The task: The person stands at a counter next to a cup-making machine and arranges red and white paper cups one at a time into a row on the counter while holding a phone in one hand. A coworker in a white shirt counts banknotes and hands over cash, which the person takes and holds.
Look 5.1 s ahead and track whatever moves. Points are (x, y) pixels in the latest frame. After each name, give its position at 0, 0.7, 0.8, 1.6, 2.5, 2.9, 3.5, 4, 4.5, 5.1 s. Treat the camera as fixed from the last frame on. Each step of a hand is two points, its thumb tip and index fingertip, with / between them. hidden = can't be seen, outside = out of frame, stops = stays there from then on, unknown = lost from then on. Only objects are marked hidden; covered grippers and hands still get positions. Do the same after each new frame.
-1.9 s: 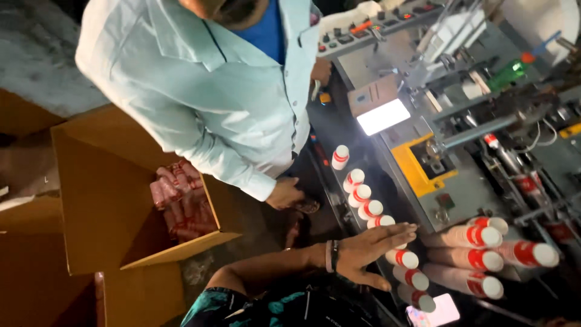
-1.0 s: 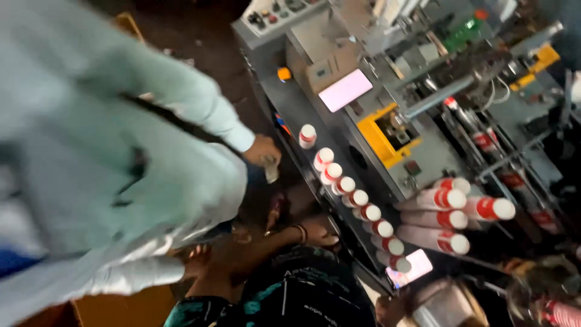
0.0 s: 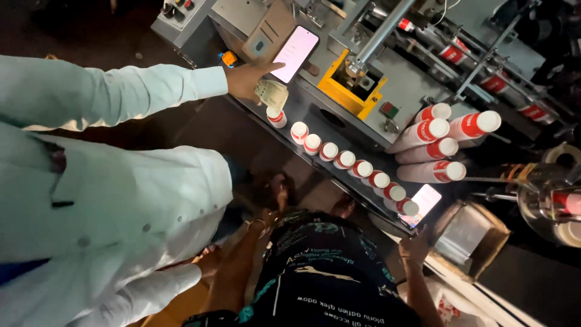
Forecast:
left hand: (280, 209)/(278, 210) (289, 200)/(286, 201) (287, 200)/(284, 200) (288, 211)/(283, 210) (281, 204)/(274, 207) stops
right hand: (408, 236)/(428, 222) (413, 237)/(429, 222) (413, 236)/(431, 221) (405, 235)/(423, 224) (400, 236)/(418, 226) (400, 241)/(411, 222) (399, 244)/(412, 225) (397, 246)/(408, 226) (401, 242)/(417, 223) (399, 239)/(408, 216)

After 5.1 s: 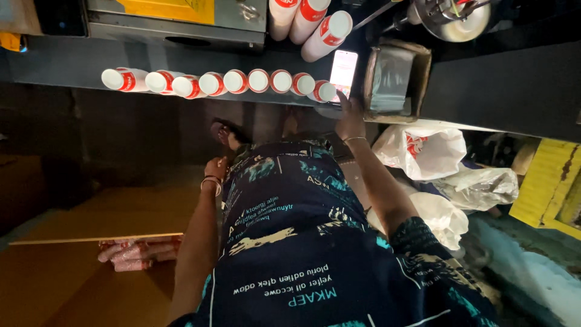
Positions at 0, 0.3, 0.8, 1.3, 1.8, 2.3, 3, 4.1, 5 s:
left hand: (227, 156)/(224, 160) (227, 157)/(224, 159) (228, 157)/(224, 160) (228, 158)/(224, 161) (227, 158)/(224, 161) (227, 159)/(224, 160) (271, 146)/(266, 139) (228, 156)/(224, 156) (243, 142)/(240, 141)
right hand: (343, 119)/(338, 91) (345, 119)/(343, 94) (348, 116)/(350, 88) (348, 123)/(343, 99) (344, 119)/(342, 93) (344, 118)/(344, 94) (349, 119)/(350, 98) (347, 100)/(350, 73) (343, 115)/(352, 90)

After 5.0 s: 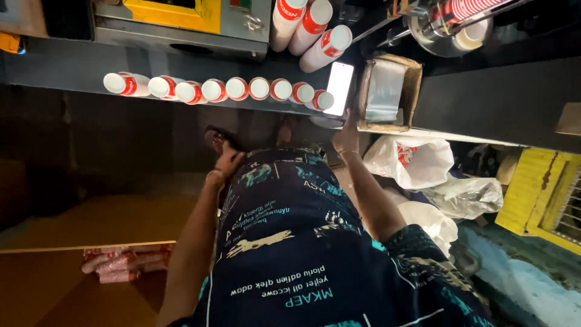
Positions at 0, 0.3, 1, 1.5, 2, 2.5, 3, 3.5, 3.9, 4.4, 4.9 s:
left hand: (241, 154)/(239, 152) (271, 153)/(265, 149) (245, 151)/(239, 151) (224, 173)/(219, 177) (230, 161)/(225, 161) (228, 163)/(224, 165) (227, 166)/(225, 172) (133, 157)/(135, 149) (119, 127)/(145, 140) (132, 123)/(147, 137) (139, 141)/(183, 140)
right hand: (340, 128)/(349, 105) (344, 128)/(351, 107) (345, 131)/(349, 109) (341, 135)/(338, 109) (343, 131)/(348, 108) (343, 128)/(342, 103) (342, 127)/(341, 101) (342, 124)/(345, 97) stops

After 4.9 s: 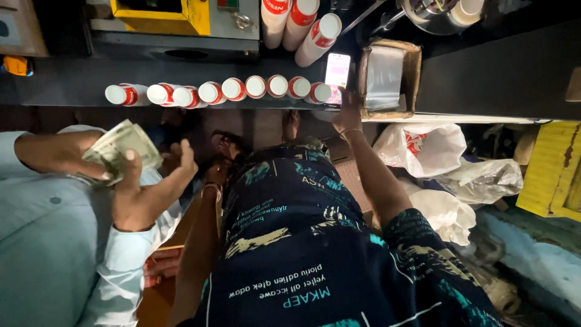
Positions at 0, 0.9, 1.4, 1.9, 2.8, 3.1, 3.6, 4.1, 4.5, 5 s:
left hand: (126, 150)/(169, 146) (110, 182)/(125, 146) (153, 178)/(154, 174) (190, 172)/(215, 169) (192, 172)/(193, 162) (185, 172)/(193, 160) (177, 182)/(186, 170) (179, 185)/(179, 174) (186, 180)/(198, 167) (189, 182)/(199, 166)
right hand: (340, 113)/(339, 85) (344, 107)/(350, 80) (345, 109)/(348, 85) (343, 108)/(347, 84) (343, 104)/(346, 78) (342, 106)/(344, 79) (340, 105)/(346, 81) (343, 123)/(344, 97) (344, 124)/(343, 98) (341, 119)/(335, 91)

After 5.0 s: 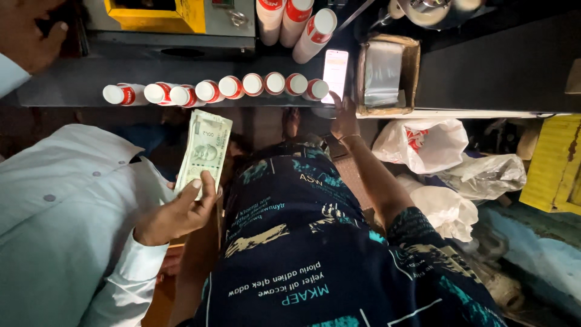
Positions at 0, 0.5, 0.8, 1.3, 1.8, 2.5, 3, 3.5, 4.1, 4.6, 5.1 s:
tall stack of red and white paper cups: hidden hidden hidden hidden hidden outside outside (540, 55) outside outside outside
stack of red and white paper cups: hidden hidden hidden hidden hidden hidden (347, 61) (345, 152) (236, 160) (232, 144) (229, 129)
left hand: (186, 186)/(196, 169) (177, 183)/(195, 170) (177, 182)/(187, 170) (183, 182)/(191, 168) (184, 184)/(185, 175) (210, 164)/(220, 153) (318, 212)/(280, 128) (307, 137)/(310, 121) (252, 177)/(262, 142) (261, 179)/(259, 143) (258, 161)/(240, 116)
right hand: (339, 118)/(333, 90) (329, 110)/(331, 83) (333, 115)/(332, 86) (341, 115)/(344, 88) (345, 113)/(346, 91) outside (349, 89)/(365, 52) (580, 75)/outside outside outside outside

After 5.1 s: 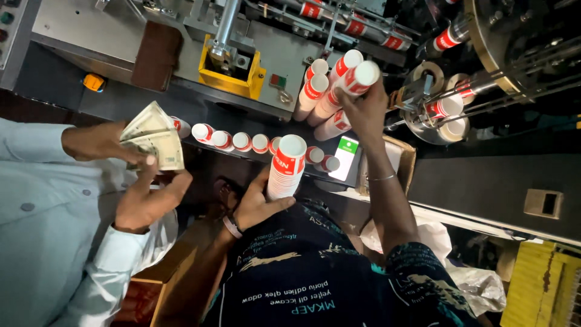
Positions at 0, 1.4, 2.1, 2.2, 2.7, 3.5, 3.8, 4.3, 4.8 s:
tall stack of red and white paper cups: (352, 84) (336, 92) stops
stack of red and white paper cups: (286, 169) (284, 182) (309, 187) (307, 187) (383, 172) (359, 123) (344, 127) stops
bunch of banknotes: (154, 138) (154, 138) (154, 138) (154, 138) (154, 138) (154, 138) (154, 138) (154, 138) (229, 174)
left hand: (293, 202)/(286, 165) (254, 206)/(268, 176) (269, 208)/(288, 181) (271, 210)/(288, 183) (317, 179)/(325, 157) (250, 176)/(275, 178) (227, 177)/(240, 169) (182, 162)/(197, 155) (246, 172)/(252, 168)
right hand: (336, 91)/(359, 69) (332, 129)/(347, 119) (334, 150)/(364, 134) (338, 152)/(367, 133) (354, 191)/(374, 159) (343, 130)/(360, 120) (363, 147)/(365, 143) (259, 152)/(260, 130) (249, 163)/(245, 155)

